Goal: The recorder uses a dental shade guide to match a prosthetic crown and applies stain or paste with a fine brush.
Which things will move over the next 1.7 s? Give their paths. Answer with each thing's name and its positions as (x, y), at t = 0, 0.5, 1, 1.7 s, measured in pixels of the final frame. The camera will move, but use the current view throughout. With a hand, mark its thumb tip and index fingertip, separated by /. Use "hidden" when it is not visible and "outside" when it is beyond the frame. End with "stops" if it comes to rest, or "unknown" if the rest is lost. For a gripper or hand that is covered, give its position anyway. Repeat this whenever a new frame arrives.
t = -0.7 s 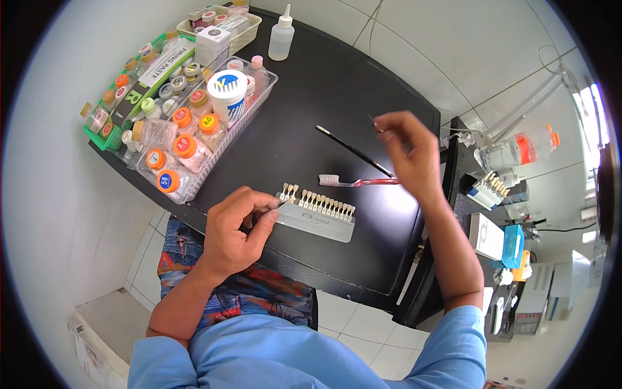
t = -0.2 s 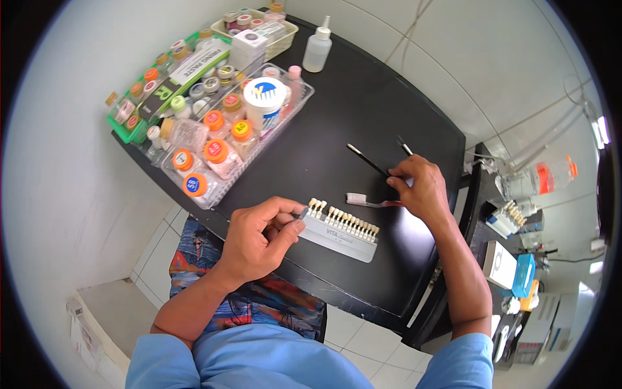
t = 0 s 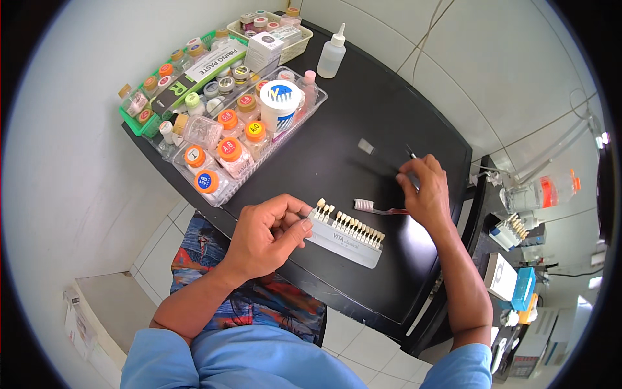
black-handled fine brush: (394, 168) (391, 240) stops
right hand: (402, 177)/(405, 171) (363, 236)/(356, 225) (366, 227)/(363, 218) (362, 229)/(361, 221)

